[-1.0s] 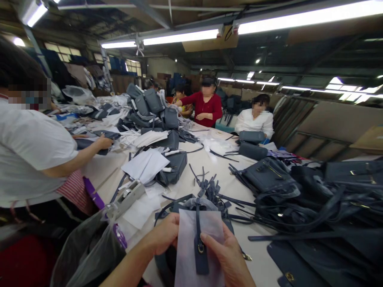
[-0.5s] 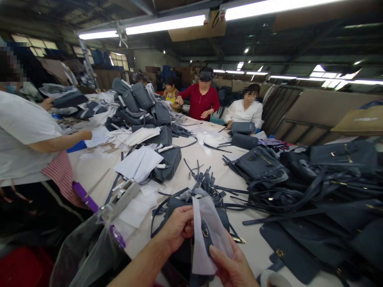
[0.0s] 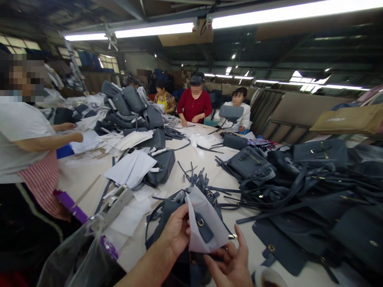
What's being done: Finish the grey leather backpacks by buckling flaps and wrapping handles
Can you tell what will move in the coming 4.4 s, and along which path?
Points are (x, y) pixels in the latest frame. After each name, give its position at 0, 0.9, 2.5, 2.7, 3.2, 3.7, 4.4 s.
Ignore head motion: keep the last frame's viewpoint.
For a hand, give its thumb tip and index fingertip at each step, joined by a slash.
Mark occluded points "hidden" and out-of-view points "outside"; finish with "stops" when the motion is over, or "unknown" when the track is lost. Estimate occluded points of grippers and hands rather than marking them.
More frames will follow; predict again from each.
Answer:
white tissue wrapping sheet: (205, 222) (202, 214) (190, 239) (190, 242) (182, 238) stops
left hand: (194, 202)/(192, 211) (195, 209)/(194, 209) (187, 215)/(184, 218) (188, 217)/(185, 221) (172, 214)/(172, 209) (185, 215)/(188, 215) unknown
right hand: (207, 251)/(236, 228) (208, 235)/(210, 225) unknown

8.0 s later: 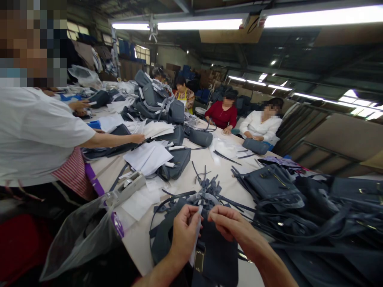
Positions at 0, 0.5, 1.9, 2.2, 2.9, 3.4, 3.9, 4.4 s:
white tissue wrapping sheet: (196, 233) (197, 225) (194, 236) (193, 241) (192, 239) (190, 243) (195, 229) (186, 250)
left hand: (201, 213)/(199, 214) (201, 218)/(201, 216) (198, 217)/(199, 223) (199, 218)/(198, 224) (197, 216)/(196, 222) (194, 217)/(193, 220) (194, 230)/(204, 221) (197, 225)/(188, 223)
right hand: (211, 215)/(211, 222) (202, 214)/(210, 223) (200, 219)/(206, 231) (201, 218)/(204, 231) (199, 214)/(207, 220) (199, 214)/(205, 215) (199, 213)/(202, 218) (197, 220)/(197, 211)

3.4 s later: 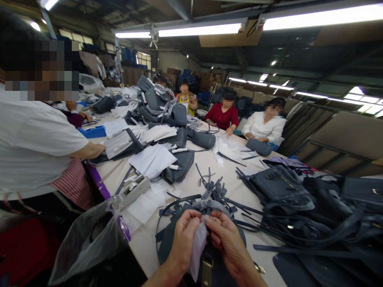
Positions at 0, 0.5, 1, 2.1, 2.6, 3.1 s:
grey leather backpack: (203, 247) (203, 247) (203, 247) hidden (248, 137) (271, 149)
white tissue wrapping sheet: (199, 246) (203, 231) (195, 252) hidden (279, 104) hidden
left hand: (202, 218)/(201, 222) (202, 232)/(212, 223) (205, 227)/(195, 225) unknown
right hand: (207, 216)/(212, 217) (207, 215)/(210, 219) (205, 221)/(204, 212) unknown

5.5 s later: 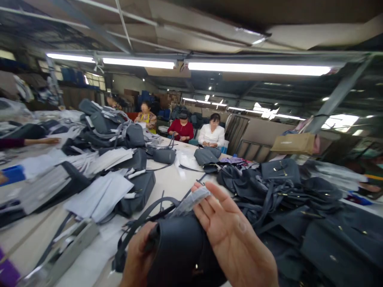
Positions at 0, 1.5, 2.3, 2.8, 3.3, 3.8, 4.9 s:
grey leather backpack: (177, 251) outside outside outside outside outside outside
left hand: (157, 238)/(159, 234) (163, 286)/outside outside outside outside outside outside
right hand: (238, 213)/(209, 184) outside outside outside outside outside (193, 272)/(179, 277)

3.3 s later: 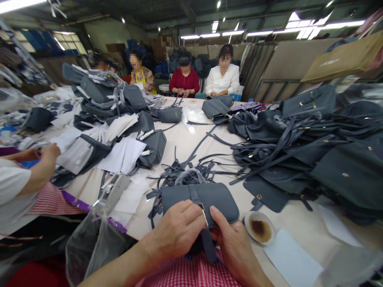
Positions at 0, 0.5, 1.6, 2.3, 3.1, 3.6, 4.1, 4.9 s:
grey leather backpack: (199, 214) (197, 213) (190, 205) (192, 201) (184, 205) (183, 208) (183, 213) (179, 215)
left hand: (205, 226)/(203, 231) (201, 205)/(209, 219) (181, 227)/(180, 232) (188, 228)/(187, 225) (147, 211)/(153, 210) (230, 211)/(222, 206) (218, 212)/(216, 208) (222, 206)/(226, 207)
right hand: (211, 209)/(205, 211) (208, 206)/(201, 208) (200, 191)/(190, 195) (194, 204)/(192, 206) (185, 206)/(178, 197) unknown

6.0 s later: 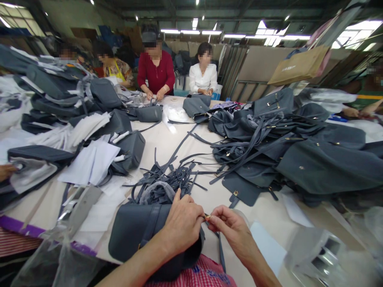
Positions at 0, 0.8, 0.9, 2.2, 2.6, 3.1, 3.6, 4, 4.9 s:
grey leather backpack: (151, 238) (151, 238) (151, 238) (167, 222) (168, 211) (160, 219) (147, 234) (149, 234) hidden
grey leather tag with thin strap: hidden hidden hidden hidden (189, 188) (174, 192) (167, 223) (165, 225) hidden
left hand: (200, 217)/(203, 226) (201, 212)/(204, 221) (200, 214)/(210, 217) (153, 192)/(154, 202) (155, 186)/(157, 196) (159, 179)/(166, 183) (150, 185)/(154, 184) (161, 193)/(166, 190) unknown
right hand: (209, 217)/(212, 223) (224, 248)/(220, 250) (229, 244)/(220, 238) (190, 190)/(193, 187) (190, 178)/(192, 182) (196, 200)/(192, 207) (158, 225)/(158, 230) (158, 230)/(157, 235) unknown

